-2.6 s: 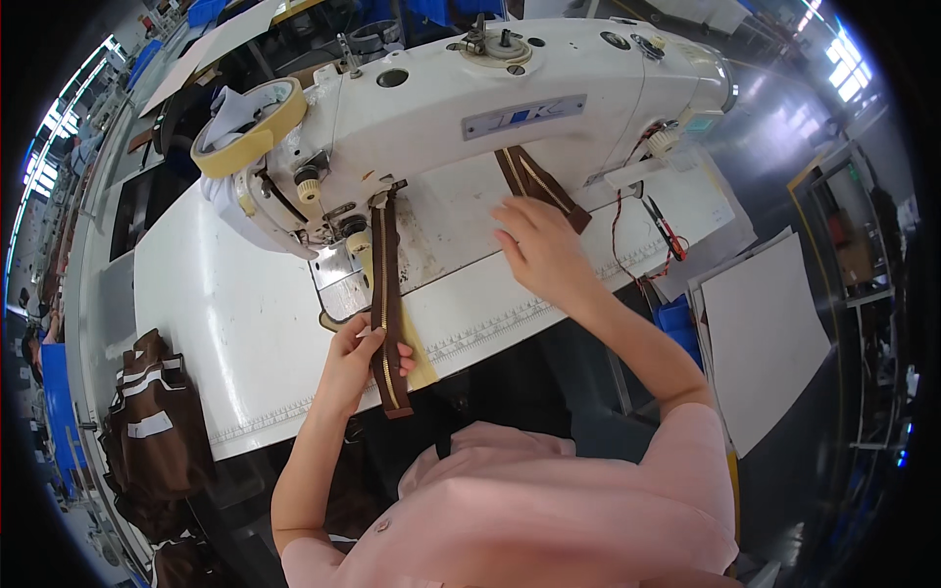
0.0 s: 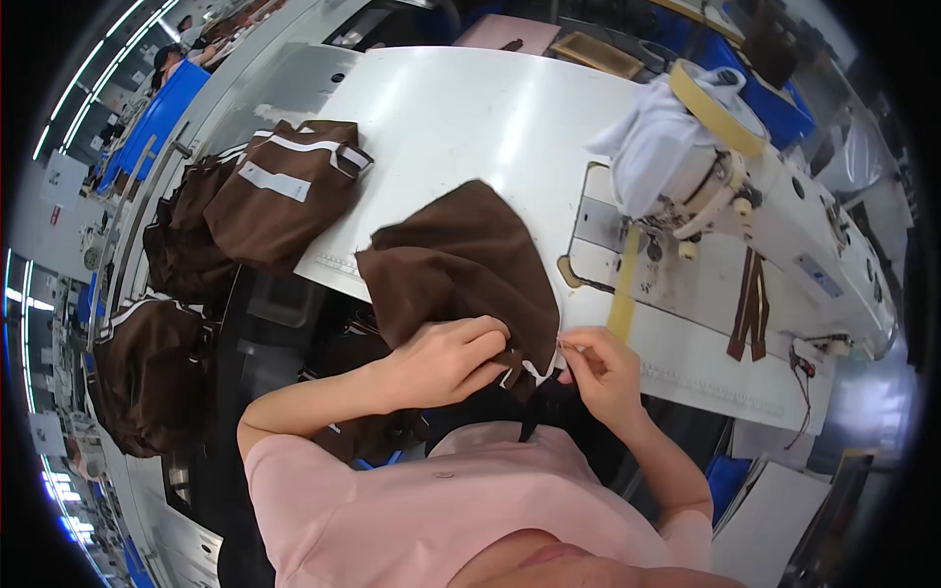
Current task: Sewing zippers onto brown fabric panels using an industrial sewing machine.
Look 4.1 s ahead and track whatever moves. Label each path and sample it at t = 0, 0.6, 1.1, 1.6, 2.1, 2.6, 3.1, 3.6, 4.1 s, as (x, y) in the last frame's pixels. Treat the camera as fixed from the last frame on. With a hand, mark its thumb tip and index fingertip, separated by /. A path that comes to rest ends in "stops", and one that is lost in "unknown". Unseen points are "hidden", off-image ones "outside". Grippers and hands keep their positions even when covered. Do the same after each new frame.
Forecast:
brown zipper with gold teeth: hidden (575, 386) (605, 362) (613, 329) (612, 329) (612, 325) (609, 331) (616, 322) (612, 309)
brown fabric panel with white stripes: (459, 272) (476, 299) (504, 308) (530, 306) (539, 307) (525, 307) (530, 303) (543, 266) (580, 231)
left hand: (487, 375)/(476, 347) (539, 213)/(546, 198) (580, 220)/(582, 207) (599, 238)/(594, 232) (614, 254)/(618, 246) (611, 256)/(608, 245) (615, 224)/(626, 202) (562, 348)/(577, 342) (544, 308)/(568, 298)
right hand: (568, 350)/(566, 346) (588, 364)/(586, 351) (610, 330)/(607, 317) (629, 261)/(626, 264) (627, 262)/(629, 276) (624, 276)/(633, 263) (620, 291)/(623, 260) (697, 258)/(703, 245) (603, 392)/(603, 366)

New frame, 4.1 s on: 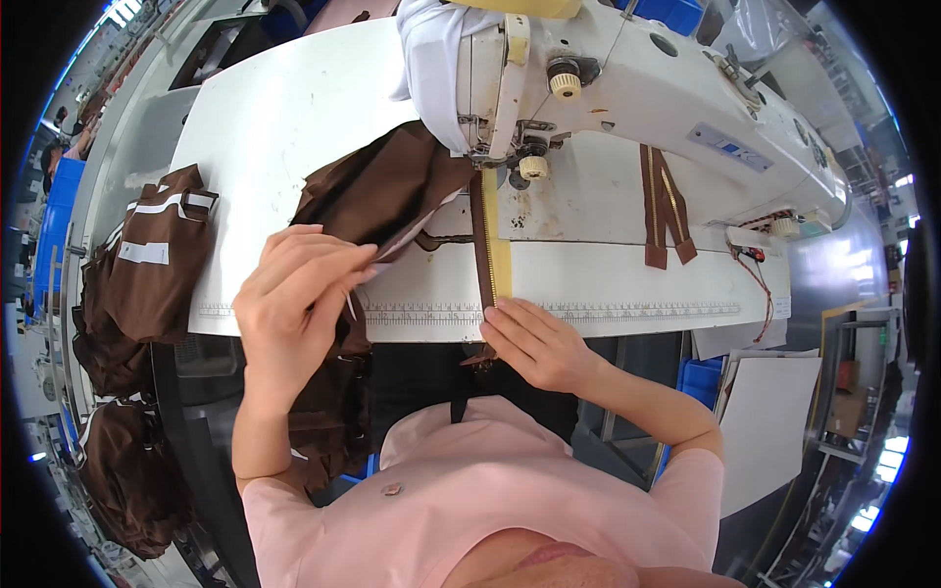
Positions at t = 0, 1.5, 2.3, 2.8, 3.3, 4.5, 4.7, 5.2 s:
brown zipper with gold teeth: (482, 257) (480, 238) (486, 260) (503, 296) (515, 294) (489, 289) (488, 303) (479, 304)
brown fabric panel with white stripes: (379, 198) (345, 143) (341, 115) (324, 128) (322, 111) (340, 226) (344, 232) (376, 264)
left hand: (371, 299)/(387, 280) (450, 213)/(460, 207) (435, 192)/(448, 178) (433, 218)/(449, 196) (416, 177)/(438, 162) (422, 314)/(412, 305) (443, 215)/(453, 192) (433, 198)/(447, 188)
right hand: (505, 348)/(491, 323) (492, 266)/(485, 246) (520, 208)/(504, 197) (484, 239)/(492, 231) (484, 217)/(479, 188) (464, 243)/(445, 221) (469, 254)/(450, 233) (480, 255)/(471, 227)

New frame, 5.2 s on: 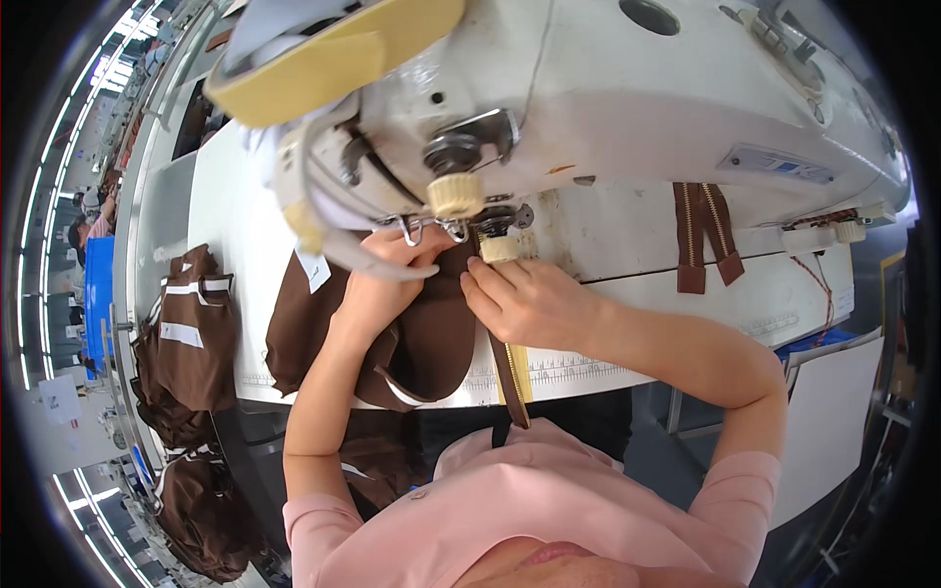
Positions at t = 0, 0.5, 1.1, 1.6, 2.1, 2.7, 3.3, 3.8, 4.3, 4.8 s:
brown zipper with gold teeth: (501, 353) (501, 360) (502, 362) (501, 347) (497, 319) (493, 311) (495, 310) (486, 261) (479, 239) (482, 224)
brown fabric panel with white stripes: (385, 331) (388, 328) (388, 330) (365, 308) (359, 272) (342, 276) (375, 299) (358, 240) (331, 202) (323, 204)
left hand: (434, 246)/(446, 234) (426, 263)/(446, 242) (426, 258)/(439, 251) (432, 261)/(457, 241) (437, 240)/(458, 225) (343, 308)/(341, 287) (471, 412)/(479, 401) (468, 326)/(472, 315) (454, 249)/(458, 241) (464, 233)/(465, 223)
right hand: (495, 302)/(479, 275) (494, 304)/(481, 278) (497, 302)/(484, 279) (502, 297)/(482, 276) (516, 259)/(508, 235) (527, 411)/(510, 398) (530, 400)/(518, 394) (512, 335)/(514, 324) (512, 252)/(503, 249) (539, 233)/(518, 226)

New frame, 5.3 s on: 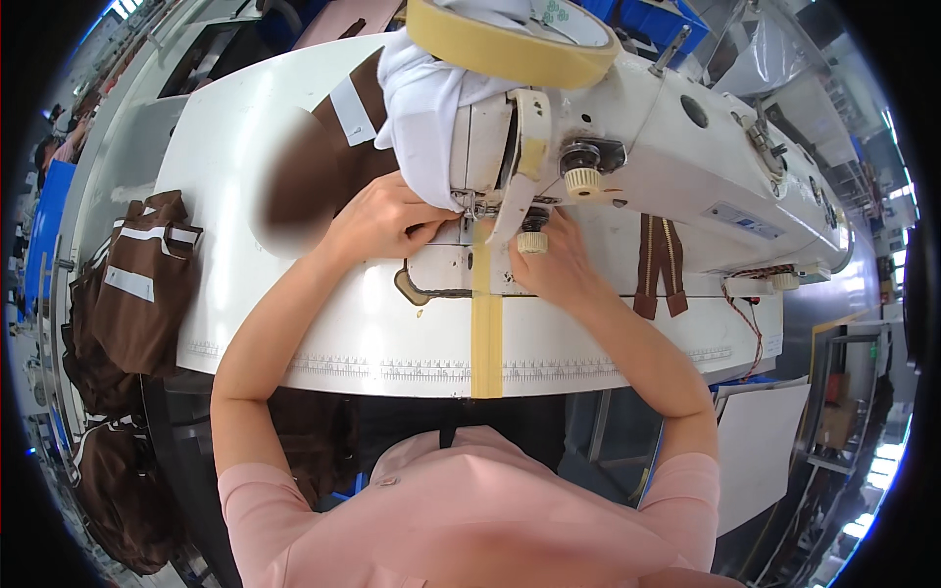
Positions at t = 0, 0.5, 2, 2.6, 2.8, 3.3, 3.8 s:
brown zipper with gold teeth: (448, 227) (414, 225) hidden hidden hidden hidden hidden
brown fabric panel with white stripes: (326, 159) (323, 287) hidden hidden hidden hidden hidden
brown zipper with gold teeth: (647, 268) (647, 268) (621, 280) (494, 313) (528, 320) (538, 366) (438, 470)
brown zipper with gold teeth: (670, 266) (670, 266) (670, 266) (687, 301) (682, 295) (664, 274) (664, 274)
left hand: (440, 226)/(452, 216) (384, 332)/(386, 329) (637, 217)/(627, 192) (486, 305)/(484, 284) (484, 348)/(486, 321) (508, 373)/(510, 332) (435, 431)/(435, 427)
right hand: (516, 244)/(500, 230) (405, 320)/(400, 309) (635, 286)/(639, 268) (599, 192)/(589, 175) (620, 183)/(621, 163) (554, 311)/(562, 278) (483, 437)/(491, 429)

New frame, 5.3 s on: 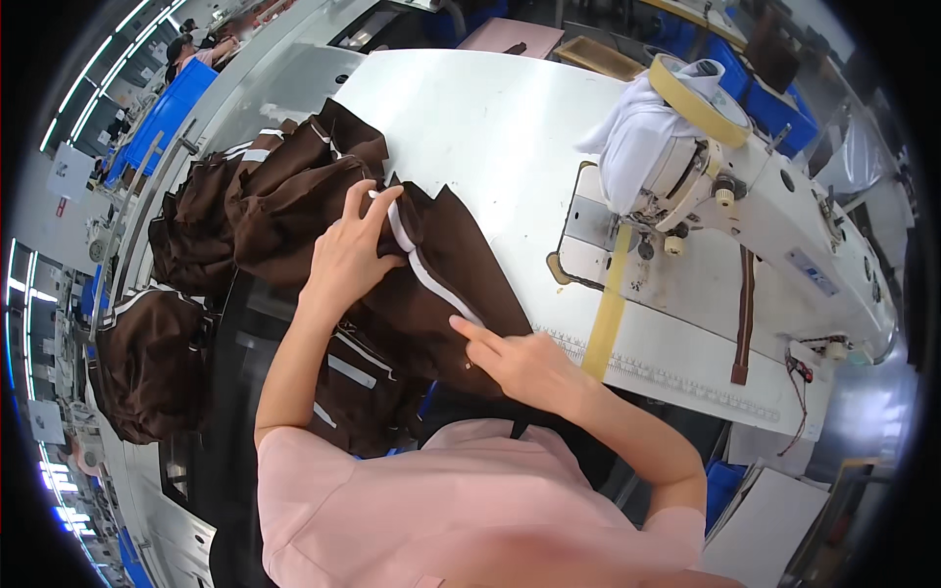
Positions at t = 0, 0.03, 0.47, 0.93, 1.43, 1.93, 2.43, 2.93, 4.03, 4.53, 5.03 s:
brown zipper with gold teeth: hidden hidden hidden (595, 367) (592, 327) (589, 333) (588, 332) (587, 329) (594, 318) (595, 305) (594, 298)
brown fabric panel with white stripes: (434, 291) (428, 293) (469, 275) (486, 293) (516, 290) (527, 292) (528, 290) (513, 296) (518, 259) (535, 239) (532, 220)
brown fabric panel with white stripes: (301, 198) (301, 198) (298, 160) (311, 164) stops
left hand: (388, 246)/(393, 211) (371, 244)/(382, 217) (255, 121)/(246, 89) (556, 233)/(557, 228) (580, 256)/(583, 244) (593, 254)/(596, 242) (593, 253)/(595, 244) (587, 243)/(583, 225) (538, 382)/(544, 370) (528, 348)/(552, 337) (549, 344)/(568, 335)
right hand: (501, 358)/(495, 352) (495, 353)/(488, 345) (532, 353)/(524, 339) (607, 341)/(609, 335) (607, 265)/(608, 267) (606, 263)/(603, 267) (602, 262)/(599, 267) (605, 292)/(602, 265) (620, 354)/(617, 330) (585, 393)/(581, 378) (584, 371)/(586, 354)

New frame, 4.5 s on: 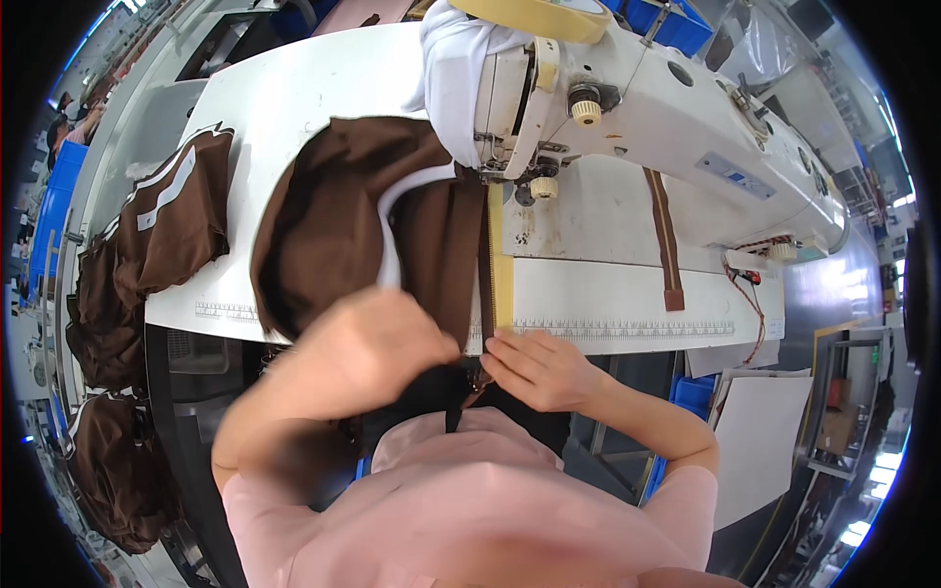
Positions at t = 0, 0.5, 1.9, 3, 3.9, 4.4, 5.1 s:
brown zipper with gold teeth: (487, 272) (483, 265) (488, 260) (515, 300) (489, 259) (495, 310) (489, 325)
brown fabric panel with white stripes: (368, 235) (378, 215) (369, 141) (333, 113) (337, 109) (336, 210) (340, 235)
left hand: (411, 349)/(432, 331) (445, 330)/(462, 315) (458, 213)/(468, 202) (436, 189)/(452, 175) (317, 39)/(332, 21) (444, 264)/(443, 248) (435, 220)/(444, 213)
right hand: (504, 368)/(493, 355) (493, 347)/(490, 328) (498, 260)/(493, 246) (492, 235)/(486, 217) (482, 298)/(493, 274) (469, 272)/(450, 249) (486, 271)/(479, 241)

